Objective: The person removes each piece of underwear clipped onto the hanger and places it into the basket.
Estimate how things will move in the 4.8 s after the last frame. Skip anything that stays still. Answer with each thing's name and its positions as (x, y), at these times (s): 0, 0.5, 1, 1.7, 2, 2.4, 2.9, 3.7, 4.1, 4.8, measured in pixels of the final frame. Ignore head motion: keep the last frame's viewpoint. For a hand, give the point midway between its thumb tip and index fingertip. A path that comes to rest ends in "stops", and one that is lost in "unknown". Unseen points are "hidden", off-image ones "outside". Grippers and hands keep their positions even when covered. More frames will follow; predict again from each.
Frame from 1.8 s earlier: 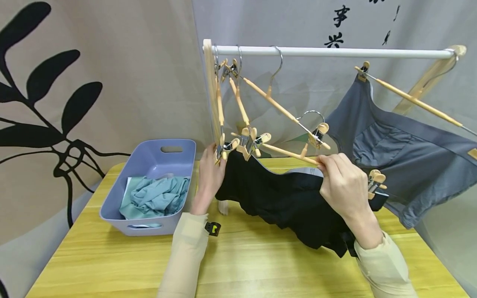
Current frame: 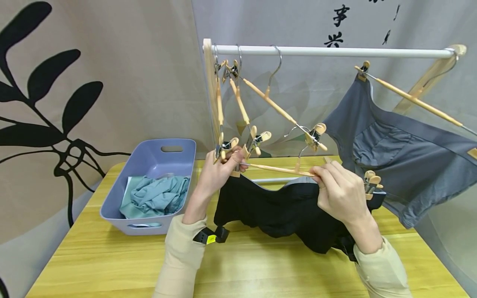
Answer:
black underwear: (294, 210) (295, 210) (295, 210) (295, 210) (295, 211) (295, 212) (312, 232) stops
wooden clip hanger: (297, 172) (297, 173) (296, 173) (296, 173) (296, 173) (295, 173) (293, 175) (284, 180) (283, 181) (279, 181)
left hand: (241, 155) (240, 154) (240, 156) (240, 157) (239, 157) (239, 157) (238, 159) (267, 176) (267, 179) (264, 180)
right hand: (309, 170) (310, 171) (309, 171) (308, 171) (308, 171) (307, 171) (304, 173) (294, 178) (292, 178) (304, 175)

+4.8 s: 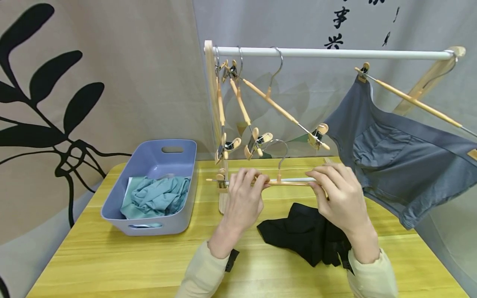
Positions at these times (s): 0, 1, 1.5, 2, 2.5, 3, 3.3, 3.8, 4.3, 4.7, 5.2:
black underwear: (313, 235) (315, 231) (314, 230) (314, 230) (311, 239) (311, 239) (311, 239) (311, 239) (311, 239) (316, 241) (313, 247)
wooden clip hanger: (279, 182) (276, 181) (275, 181) (275, 180) (276, 180) (275, 180) (280, 182) (288, 181) (292, 179) stops
left hand: (265, 181) (261, 179) (260, 178) (260, 179) (261, 179) (260, 179) (266, 180) (273, 186) (310, 236) (311, 238) (298, 240)
right hand: (304, 175) (334, 172) (333, 172) (333, 171) (334, 171) (323, 163) (289, 181) (295, 181) (300, 180) (302, 180) (304, 179)

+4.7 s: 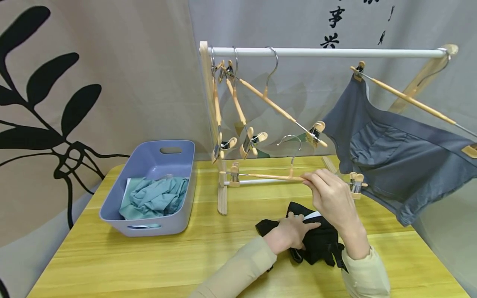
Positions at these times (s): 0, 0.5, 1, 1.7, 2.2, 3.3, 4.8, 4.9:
black underwear: (313, 238) (311, 245) (285, 246) (204, 194) (154, 168) (157, 194) stops
wooden clip hanger: (291, 178) (292, 177) (296, 176) (300, 174) (301, 175) (303, 175) (309, 171) (311, 169)
left hand: (309, 236) (297, 239) (273, 230) (189, 183) (131, 159) (161, 167) (213, 146) (213, 146)
right hand: (299, 179) (301, 178) (303, 178) (307, 176) (307, 176) (311, 177) (317, 173) (319, 170)

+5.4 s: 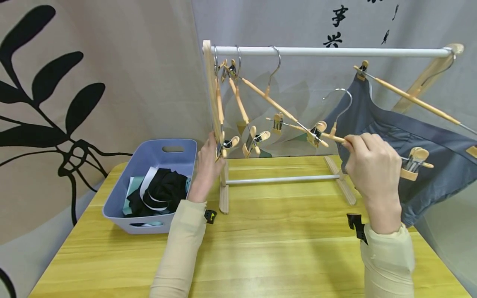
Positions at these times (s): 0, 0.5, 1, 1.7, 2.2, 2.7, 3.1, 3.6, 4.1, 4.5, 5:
wooden clip hanger: (332, 137) (334, 102) (325, 89) (306, 96) (302, 99) (294, 95) (304, 97) (295, 96) stops
gray-blue underwear: (406, 157) (406, 157) (406, 157) (406, 157) (406, 157) (406, 157) (406, 157) (406, 157) (406, 157) (406, 157) (390, 150)
right hand: (343, 137) (346, 102) (337, 89) (317, 96) (310, 100) (297, 128) (304, 138) (336, 140) (397, 105) (423, 91) (419, 103)

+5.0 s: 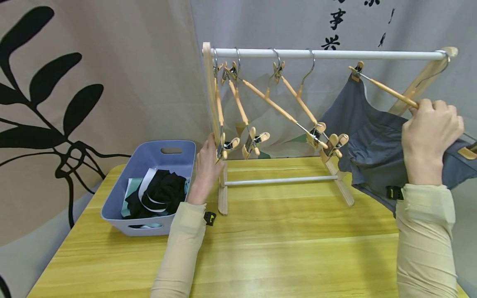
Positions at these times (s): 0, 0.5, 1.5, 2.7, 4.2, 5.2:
gray-blue underwear: (388, 151) (384, 149) (381, 152) (356, 177) (325, 193) (312, 200)
wooden clip hanger: (409, 102) (411, 99) (404, 99) (366, 125) (324, 154) (310, 164)
left hand: (213, 147) (213, 147) (214, 147) (214, 146) (213, 146) (229, 147)
right hand: (415, 104) (416, 100) (412, 100) (373, 127) (329, 154) (315, 163)

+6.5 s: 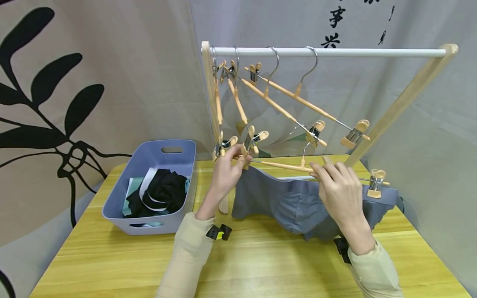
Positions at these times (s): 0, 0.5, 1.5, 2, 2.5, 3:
gray-blue underwear: (306, 207) (303, 207) (304, 206) (304, 207) (306, 209) (328, 228)

